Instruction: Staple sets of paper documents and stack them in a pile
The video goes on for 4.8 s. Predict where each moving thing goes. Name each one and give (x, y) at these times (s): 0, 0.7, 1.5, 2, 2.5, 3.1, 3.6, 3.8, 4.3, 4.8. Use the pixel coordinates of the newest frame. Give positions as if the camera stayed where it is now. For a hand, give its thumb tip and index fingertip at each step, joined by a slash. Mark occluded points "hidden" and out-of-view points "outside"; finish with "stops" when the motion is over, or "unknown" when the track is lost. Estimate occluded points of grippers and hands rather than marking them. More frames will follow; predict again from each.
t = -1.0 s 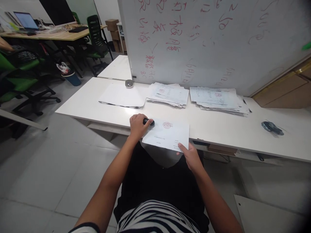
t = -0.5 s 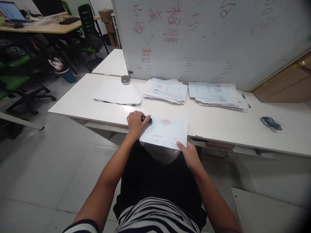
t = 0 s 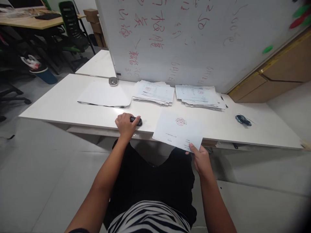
paper set with red stamp: (179, 129) (198, 94) stops
white paper set: (154, 91) (154, 91) (154, 91) (154, 91) (156, 92) (159, 90) (158, 91) (155, 91) (151, 91) (168, 109)
left hand: (138, 116)/(134, 118) (136, 116)/(134, 119) (135, 116)/(133, 118) (135, 116)/(133, 118) (135, 117)/(134, 118) (135, 117)/(134, 119) (136, 117)/(134, 119) (135, 116)/(134, 119) (136, 117)/(134, 119) (141, 117)/(138, 112)
right hand: (190, 144)/(189, 142) (208, 90)/(214, 88) (165, 101)/(162, 101) (162, 99)/(163, 98) (161, 99)/(164, 96) (159, 98)/(163, 95) (155, 98)/(162, 95) (154, 98)/(158, 95) (160, 100)/(156, 91) (183, 121)/(180, 117)

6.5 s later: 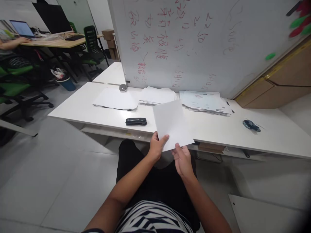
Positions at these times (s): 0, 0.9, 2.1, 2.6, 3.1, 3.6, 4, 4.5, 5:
white paper set: (173, 124) (161, 136) (172, 134) (182, 133) (204, 99) (200, 99) stops
left hand: (168, 135)/(163, 131) (139, 126)/(139, 120) (142, 119)/(140, 122) (141, 119)/(139, 121) stops
right hand: (178, 143)/(177, 138) (174, 139)/(173, 138) (185, 139)/(183, 136) (197, 139)/(194, 136) (219, 96)/(222, 94) (165, 105)/(166, 100) (169, 103)/(166, 103) (166, 104)/(170, 100) (166, 103)/(169, 100)

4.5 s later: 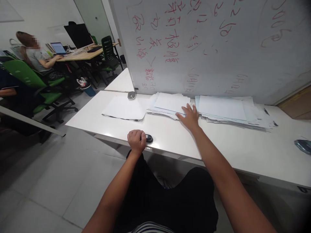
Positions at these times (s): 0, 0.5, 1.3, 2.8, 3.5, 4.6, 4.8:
white paper set: (172, 103) (171, 103) (171, 104) (171, 104) (171, 103) (181, 149) (180, 162)
left hand: (143, 133)/(144, 135) (143, 133)/(144, 135) (143, 133)/(144, 135) (143, 133)/(144, 135) (143, 133)/(144, 135) (158, 150)/(157, 147) (167, 163)/(163, 162)
right hand: (177, 114)/(181, 108) (177, 112)/(180, 108) (181, 110)/(179, 108) (179, 114)/(177, 112) (180, 113)/(176, 109) (203, 153)/(208, 150) (202, 170)/(206, 164)

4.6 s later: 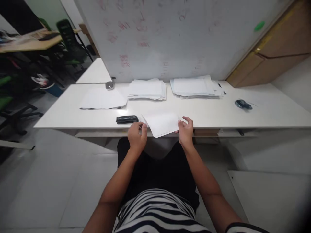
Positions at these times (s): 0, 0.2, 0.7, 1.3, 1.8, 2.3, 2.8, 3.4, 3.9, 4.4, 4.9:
white paper set: (162, 122) (162, 131) (164, 134) (165, 117) (163, 108) (167, 127) (174, 133) (162, 132) (150, 133) (149, 131) (147, 130)
left hand: (144, 126)/(143, 125) (154, 136)/(151, 137) (154, 142)/(152, 144) (157, 128)/(154, 123) (154, 120)/(148, 115) (159, 127)/(154, 121) (141, 128)/(133, 117) (132, 123)/(129, 118) (132, 124)/(129, 119) (130, 104)/(130, 103) (136, 101)/(135, 103)
right hand: (179, 121)/(182, 119) (180, 133)/(183, 129) (176, 134)/(175, 132) (174, 128)/(174, 124) (169, 118)/(169, 118) (172, 128)/(176, 120) (181, 139)/(182, 137) (171, 138)/(172, 133) (159, 134)/(161, 129) (160, 127)/(163, 122) (158, 129)/(161, 122)

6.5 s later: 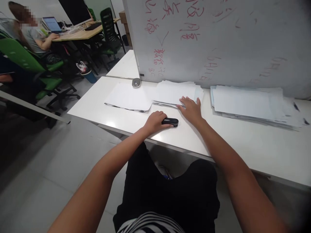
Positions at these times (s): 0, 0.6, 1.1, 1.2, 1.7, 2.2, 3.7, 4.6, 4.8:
pale blue paper set with logo: (176, 93) (177, 94) (177, 97) (178, 96) (181, 97) (179, 98) (220, 125) (218, 135) (211, 152)
left hand: (172, 126)/(166, 121) (172, 125)/(166, 120) (171, 125)/(165, 120) (171, 125)/(165, 120) (169, 120)/(166, 119) (159, 101)/(162, 102) (213, 121)/(205, 107) (202, 146)/(196, 137) (181, 133)/(176, 118)
right hand: (178, 106)/(178, 100) (184, 106)/(179, 107) (186, 105)/(183, 105) (186, 105)/(183, 106) (190, 102)/(187, 101) (193, 102)/(188, 98) (231, 135)/(241, 126) (220, 161)/(217, 153) (222, 165)/(221, 161)

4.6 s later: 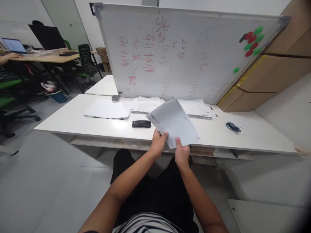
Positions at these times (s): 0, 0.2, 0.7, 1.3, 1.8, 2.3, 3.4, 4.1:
pale blue paper set with logo: (173, 122) (174, 137) (164, 137) (160, 135) (160, 134) (176, 124) (185, 106) (185, 106)
left hand: (166, 130)/(163, 127) (154, 128)/(149, 118) (146, 128)/(144, 124) (156, 120)/(151, 114) (145, 119)/(144, 115) (144, 125)/(141, 122) stops
right hand: (178, 138)/(177, 136) (182, 143)/(182, 143) (174, 140)/(174, 138) (168, 135)/(170, 132) (170, 134)/(170, 132) (187, 126)/(187, 124) (168, 106)/(171, 100) (155, 109)/(154, 111)

